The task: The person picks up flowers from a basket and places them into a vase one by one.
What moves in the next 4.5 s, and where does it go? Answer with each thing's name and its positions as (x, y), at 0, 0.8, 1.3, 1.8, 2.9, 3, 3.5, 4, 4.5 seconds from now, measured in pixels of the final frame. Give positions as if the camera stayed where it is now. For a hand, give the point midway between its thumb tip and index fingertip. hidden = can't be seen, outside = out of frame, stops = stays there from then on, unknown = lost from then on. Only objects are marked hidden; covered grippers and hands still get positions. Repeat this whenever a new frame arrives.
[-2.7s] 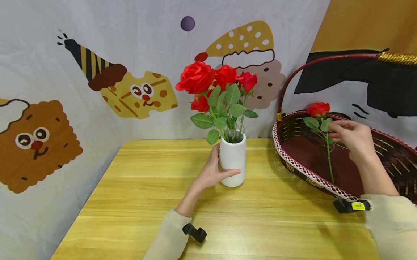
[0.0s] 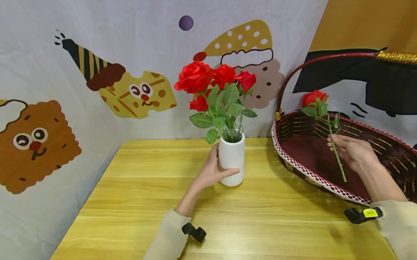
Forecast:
red rose with green stem: (328, 123) (334, 118) (333, 114) (314, 116) (297, 94) (300, 89) (305, 76) (283, 90) (267, 103)
right hand: (332, 136) (332, 127) (326, 130) (308, 133) (283, 119) (285, 114) (284, 99) (267, 110) (255, 121)

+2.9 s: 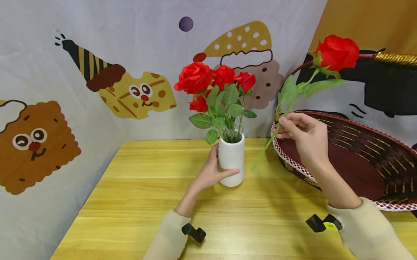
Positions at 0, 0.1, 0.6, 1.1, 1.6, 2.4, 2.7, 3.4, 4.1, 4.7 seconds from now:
red rose with green stem: (296, 95) (299, 89) (304, 77) (282, 91) (266, 103) (258, 107) (254, 111) (259, 111) (254, 116) (254, 118)
right hand: (282, 120) (284, 114) (284, 99) (266, 111) (255, 121) (246, 128) (243, 132) (249, 128) (246, 134) (249, 136)

